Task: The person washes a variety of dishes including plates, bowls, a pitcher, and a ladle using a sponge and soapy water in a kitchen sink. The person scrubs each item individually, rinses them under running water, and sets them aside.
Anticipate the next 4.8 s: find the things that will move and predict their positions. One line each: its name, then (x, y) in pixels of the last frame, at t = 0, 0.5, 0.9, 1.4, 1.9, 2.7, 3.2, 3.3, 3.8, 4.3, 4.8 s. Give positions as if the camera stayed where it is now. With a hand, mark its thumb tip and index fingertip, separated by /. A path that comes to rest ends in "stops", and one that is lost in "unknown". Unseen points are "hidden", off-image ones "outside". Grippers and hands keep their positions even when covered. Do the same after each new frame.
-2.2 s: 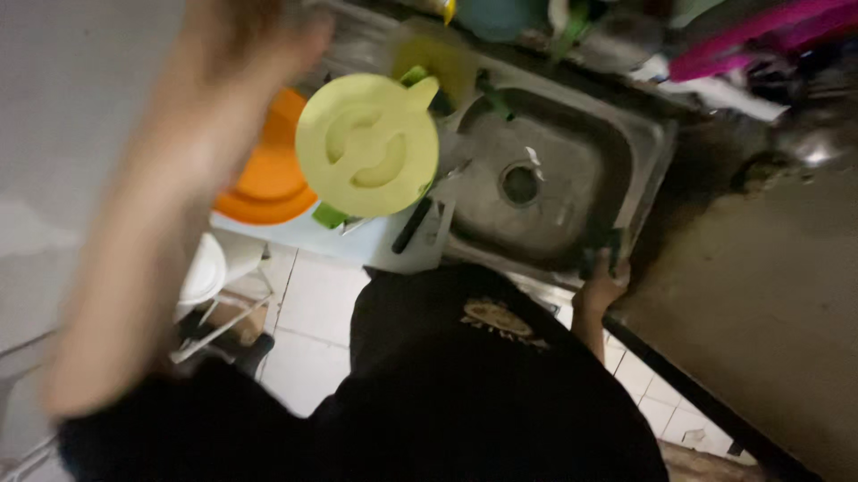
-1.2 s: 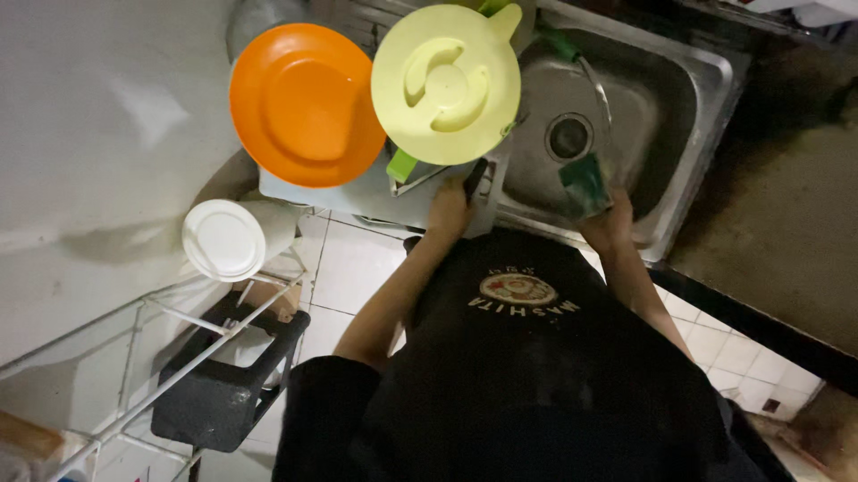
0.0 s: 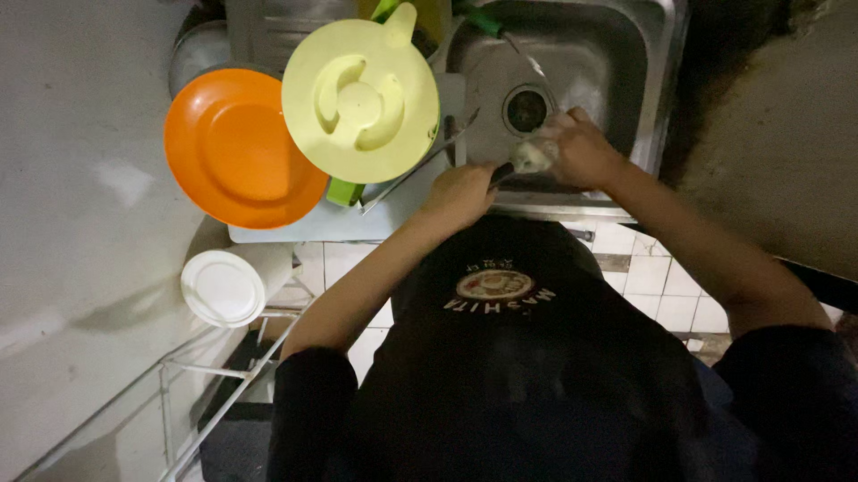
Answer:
green and yellow sponge: (536, 155) (575, 125) (577, 126) (526, 149) (565, 135) (526, 152) (576, 143) (583, 141) (612, 166) (611, 160) (604, 157)
black-handled knife: (516, 165) (532, 158) (513, 152) (507, 157) (519, 159) (507, 164) (544, 164) (545, 169) (561, 95) (547, 80) (535, 76)
left hand: (493, 191)/(489, 177) (494, 197)/(492, 177) (473, 191)/(466, 178) (487, 187)/(483, 170) (484, 195)/(486, 175) (487, 192)/(488, 166) (513, 198)/(509, 177) (520, 201)/(513, 178) (551, 96)/(526, 82) (533, 71)/(527, 75) (524, 80)/(522, 71)
right hand: (553, 166)/(533, 148) (578, 137)/(566, 119) (584, 124)/(580, 102) (532, 150)/(511, 141) (570, 131)/(566, 124) (529, 157)/(520, 142) (580, 150)/(559, 132) (580, 150)/(569, 140) (607, 168)/(621, 156) (610, 163)/(617, 148) (613, 158)/(612, 144)

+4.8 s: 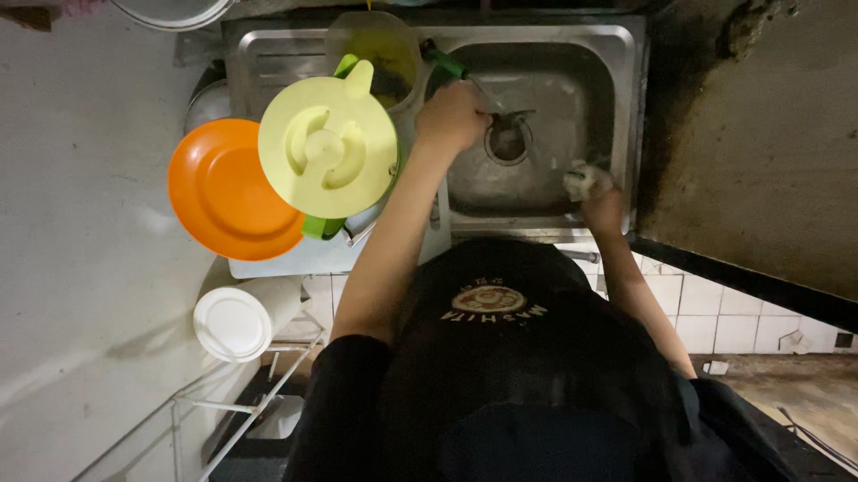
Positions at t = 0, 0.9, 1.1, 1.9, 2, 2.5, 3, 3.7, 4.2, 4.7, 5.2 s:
green and yellow sponge: (583, 182) (581, 187) (581, 186) (584, 188) (586, 188) (584, 185) (599, 195) hidden hidden (577, 162) (588, 182)
black-handled knife: (499, 115) (495, 115) (500, 124) (519, 128) (523, 128) (656, 65) outside hidden hidden hidden hidden
pale yellow pitcher lid: (327, 147) (327, 147) (327, 147) (327, 147) (327, 147) (327, 147) (327, 147) (327, 147) (327, 147) (326, 168) (329, 170)
left hand: (486, 120)/(484, 112) (463, 148)/(483, 123) (465, 155)/(478, 142) (471, 190)/(474, 163) (479, 186)/(482, 164) (591, 146)/(625, 123) (770, 5)/outside outside (580, 214)/(592, 202) (350, 174)/(311, 136) (350, 168)/(329, 146)
right hand: (593, 182)/(590, 169) (580, 181)/(583, 174) (578, 184)/(584, 172) (573, 188)/(582, 175) (571, 188)/(580, 175) (575, 189)/(593, 174) (578, 190)/(591, 177) (578, 201)/(589, 185) (591, 193)/(593, 181) (581, 165)/(579, 149) (592, 183)/(593, 165)

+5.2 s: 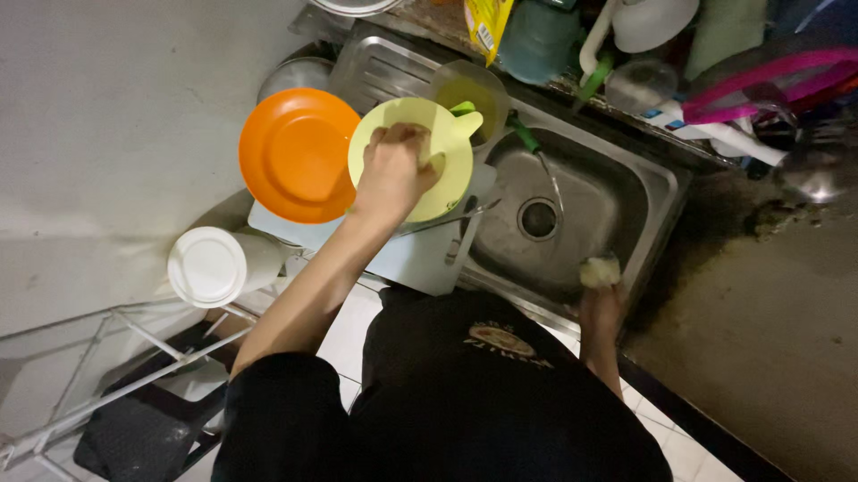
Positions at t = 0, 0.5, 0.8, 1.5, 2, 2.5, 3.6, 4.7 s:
green and yellow sponge: (599, 272) (591, 268) (596, 266) (586, 263) (593, 269) (608, 287) (602, 280) (705, 192)
pale yellow pitcher lid: (410, 159) (407, 159) (413, 161) (425, 164) (425, 161) (424, 159) (420, 166) (589, 164)
green plastic pitcher: (463, 108) (463, 108) (463, 108) (463, 108) (463, 108) (453, 222) (417, 226) (431, 161)
left hand: (434, 164)/(425, 139) (433, 159)/(415, 143) (433, 160)/(416, 144) (421, 215)/(429, 199) (420, 223)/(429, 202) (424, 219)/(431, 199) (415, 140)/(431, 93) (563, 87)/(577, 116)
right hand: (602, 274)/(609, 260) (592, 272)/(599, 255) (596, 271)/(604, 254) (586, 266)/(591, 251) (595, 271)/(602, 260) (613, 282)/(619, 270) (602, 276)/(612, 265) (651, 210)/(751, 154)

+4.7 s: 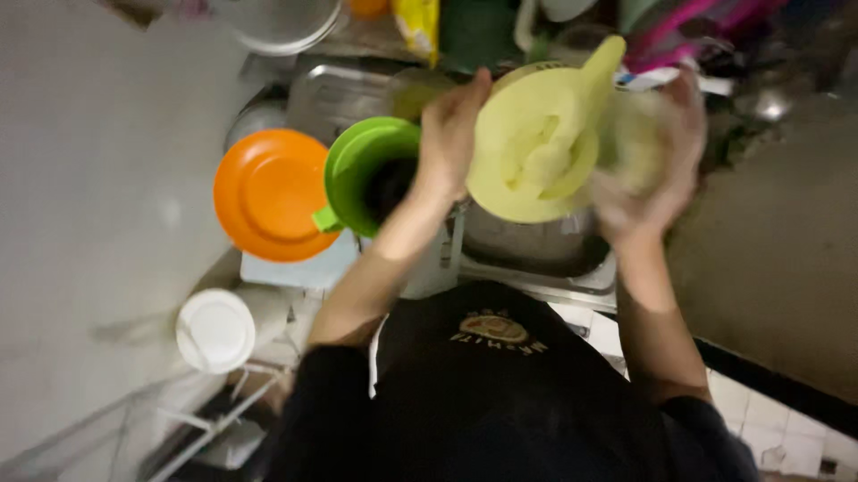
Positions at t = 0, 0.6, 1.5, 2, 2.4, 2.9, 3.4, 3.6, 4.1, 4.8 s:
green and yellow sponge: (635, 145) (606, 162) (666, 163) (689, 201) (670, 279) (586, 258) (615, 207) (586, 212) (608, 201) (568, 219)
pale yellow pitcher lid: (534, 145) (630, 119) (634, 154) (633, 201) (617, 229) (596, 221) (591, 211) (593, 226) (589, 204) (588, 189)
left hand: (488, 80)/(509, 103) (559, 98)/(578, 125) (608, 149)/(614, 132) (588, 153)/(625, 167) (578, 192)/(591, 195) (591, 218)/(575, 207) (570, 190)/(573, 186) (573, 189)/(569, 188) (566, 192)/(566, 185) (578, 165)/(558, 155)
right hand: (592, 173)/(666, 100) (584, 196)/(596, 168) (667, 156)/(712, 128) (727, 200)/(722, 200) (686, 252)/(667, 224) (571, 263)/(582, 250) (600, 211)/(619, 195) (573, 228)/(577, 205) (582, 211)/(601, 191) (580, 247)/(560, 227)

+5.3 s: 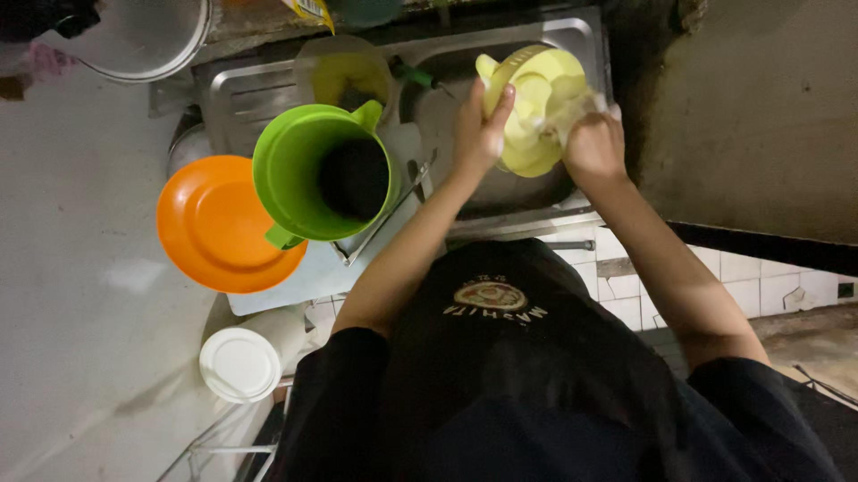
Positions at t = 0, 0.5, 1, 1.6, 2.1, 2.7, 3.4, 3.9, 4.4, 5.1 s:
green and yellow sponge: (574, 115) (564, 109) (591, 145) (612, 134) (554, 100) (540, 108) (508, 123) (531, 111) (552, 130) (596, 189)
pale yellow pitcher lid: (534, 108) (532, 139) (535, 147) (527, 110) (510, 112) (507, 125) (508, 132) (489, 134) (508, 122) (525, 118)
left hand: (511, 92)/(506, 94) (522, 111)/(511, 116) (507, 116)/(502, 125) (518, 100)/(507, 94) (495, 130)/(495, 100) (497, 138)/(490, 116) (490, 140)/(487, 115) (479, 151)/(469, 122) (490, 145)/(482, 121) (490, 113)/(490, 116)
right hand: (567, 131)/(565, 118) (546, 118)/(563, 92) (580, 152)/(587, 136) (613, 130)/(623, 120) (533, 119)/(545, 97) (527, 120)/(532, 98) (501, 136)/(497, 115) (514, 125)/(516, 117) (546, 147)/(550, 119) (590, 186)/(602, 176)

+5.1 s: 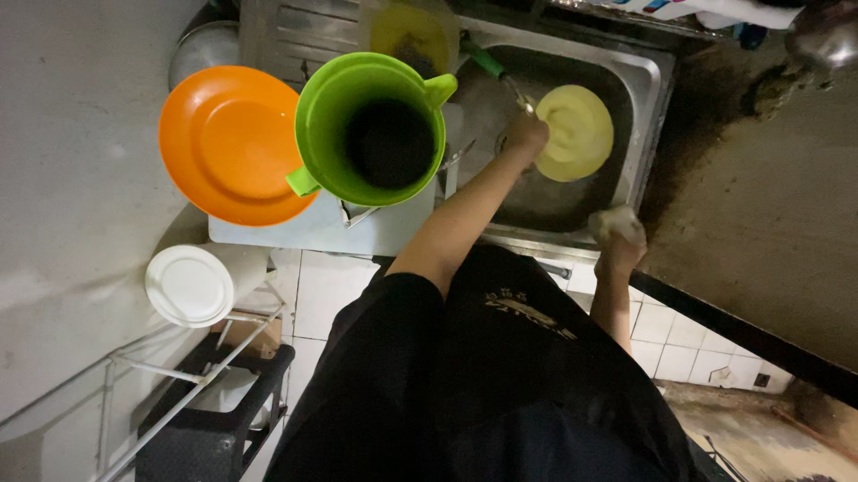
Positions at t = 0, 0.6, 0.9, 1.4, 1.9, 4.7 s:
green and yellow sponge: (614, 225) (655, 232) (652, 238) (646, 246) (638, 243) (647, 225)
pale yellow pitcher lid: (571, 133) (544, 147) (535, 141) (539, 149) (520, 139) hidden
left hand: (540, 116)/(538, 118) (527, 148)/(520, 154) (518, 144)/(517, 156) (527, 155)/(530, 168) (539, 164)/(544, 169) outside
right hand: (610, 221)/(623, 215) (654, 233)/(662, 217) (650, 239)/(659, 225) (647, 244)/(654, 235) (644, 243)/(657, 235) (644, 220)/(645, 211)

